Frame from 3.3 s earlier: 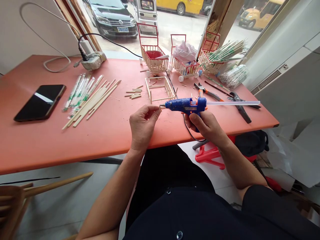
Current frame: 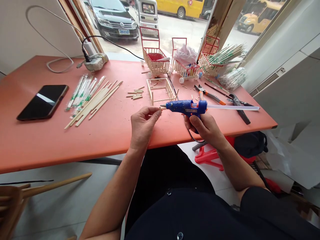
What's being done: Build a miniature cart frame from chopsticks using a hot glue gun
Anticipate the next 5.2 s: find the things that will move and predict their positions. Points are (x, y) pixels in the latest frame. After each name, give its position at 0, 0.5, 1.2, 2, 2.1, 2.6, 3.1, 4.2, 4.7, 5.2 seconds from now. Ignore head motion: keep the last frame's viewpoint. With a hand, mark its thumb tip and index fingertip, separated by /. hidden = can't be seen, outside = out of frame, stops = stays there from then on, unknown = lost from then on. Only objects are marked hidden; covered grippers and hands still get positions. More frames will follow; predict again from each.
blue hot glue gun: (189, 108) (189, 108) (193, 106) (193, 111) (192, 111) (191, 111) (191, 111) (189, 111) (188, 111) (208, 100)
short wooden stick: (161, 109) (160, 109) (157, 109) (158, 105) (158, 105) (158, 106) (158, 106) (157, 106) (156, 106) (149, 106)
left hand: (163, 110)/(161, 110) (163, 110)/(161, 111) (163, 109)/(158, 109) (154, 101)/(154, 106) (156, 100)/(155, 107) (155, 103)/(155, 107) (156, 101)/(155, 107) (155, 101)/(153, 106) (151, 106)/(153, 107) (151, 100)/(149, 109)
right hand: (189, 114)/(188, 127) (189, 115)/(188, 127) (193, 112)/(190, 125) (193, 119)/(188, 131) (192, 118)/(188, 130) (191, 117)/(189, 129) (190, 117)/(190, 130) (188, 117)/(188, 130) (188, 118)/(189, 130) (202, 105)/(207, 100)

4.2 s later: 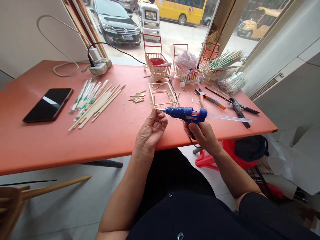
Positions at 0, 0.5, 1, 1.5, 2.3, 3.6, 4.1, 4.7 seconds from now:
blue hot glue gun: (189, 115) (189, 115) (208, 104) (212, 103) (214, 106) stops
short wooden stick: (158, 109) (157, 109) (151, 110) (155, 112) (168, 128) (181, 116) (180, 117) (179, 118)
left hand: (157, 105)/(155, 110) (153, 109)/(154, 110) (153, 103)/(150, 112) (158, 112)/(153, 115) (171, 128)/(168, 130) (190, 116)/(182, 120) (186, 115)/(182, 119) (183, 116)/(180, 120)
right hand: (188, 121)/(189, 133) (188, 122)/(189, 134) (202, 109)/(207, 103) (209, 108)/(215, 106) (166, 126)/(169, 128) (181, 118)/(181, 117) (178, 118)/(184, 119) (178, 118)/(184, 120)

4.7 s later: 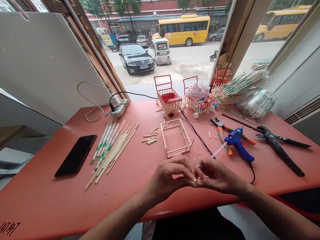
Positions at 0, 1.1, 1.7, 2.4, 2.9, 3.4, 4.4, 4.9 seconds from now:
short wooden stick: (195, 181) (195, 172) (196, 163) (194, 154) (195, 143) hidden hidden hidden
wooden chopstick cart frame: (177, 137) (177, 137) (177, 137) (177, 137) (177, 133) (180, 130) stops
left hand: (201, 184)/(197, 186) (159, 163)/(162, 157) (160, 157)/(165, 144) (167, 151)/(170, 151) (171, 140)/(169, 143) (175, 133)/(172, 137) (176, 134)/(175, 139) (176, 135)/(175, 140)
right hand: (194, 183)/(203, 180) (192, 172)/(190, 169) (195, 164)/(196, 164) (192, 156)/(195, 155) (192, 144)/(194, 143) (191, 128)/(192, 130) (190, 128)/(193, 132) (191, 129)/(191, 133)

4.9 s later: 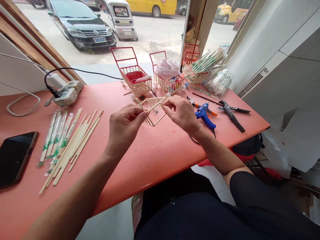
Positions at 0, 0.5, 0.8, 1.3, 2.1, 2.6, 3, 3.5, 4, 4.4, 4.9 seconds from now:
left hand: (147, 113)/(146, 117) (150, 113)/(148, 119) (149, 112)/(148, 117) (150, 113)/(149, 117) (152, 112)/(151, 118) (149, 114)/(148, 119) (149, 115)/(149, 120) (149, 116)/(150, 120) (152, 116)/(151, 123) (152, 117)/(151, 124) (152, 118)/(148, 123)
right hand: (164, 106)/(164, 110) (165, 107)/(164, 111) (165, 106)/(165, 109) (167, 106)/(166, 109) (165, 105)/(166, 109) (166, 101)/(168, 104) (166, 105)/(167, 108) (165, 108)/(167, 112) (165, 108)/(165, 112) (163, 109)/(164, 113) (161, 110)/(162, 114)

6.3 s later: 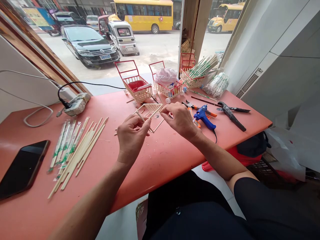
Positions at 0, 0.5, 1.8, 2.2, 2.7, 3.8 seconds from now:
left hand: (150, 121)/(148, 131) (151, 121)/(148, 133) (143, 119)/(143, 121) (143, 118)/(141, 121) (141, 118)/(141, 117) (158, 124)/(158, 129)
right hand: (161, 113)/(163, 117) (160, 112)/(162, 117) (161, 109)/(167, 112) (159, 112)/(167, 113) (158, 118)/(165, 123) (153, 116)/(169, 125)

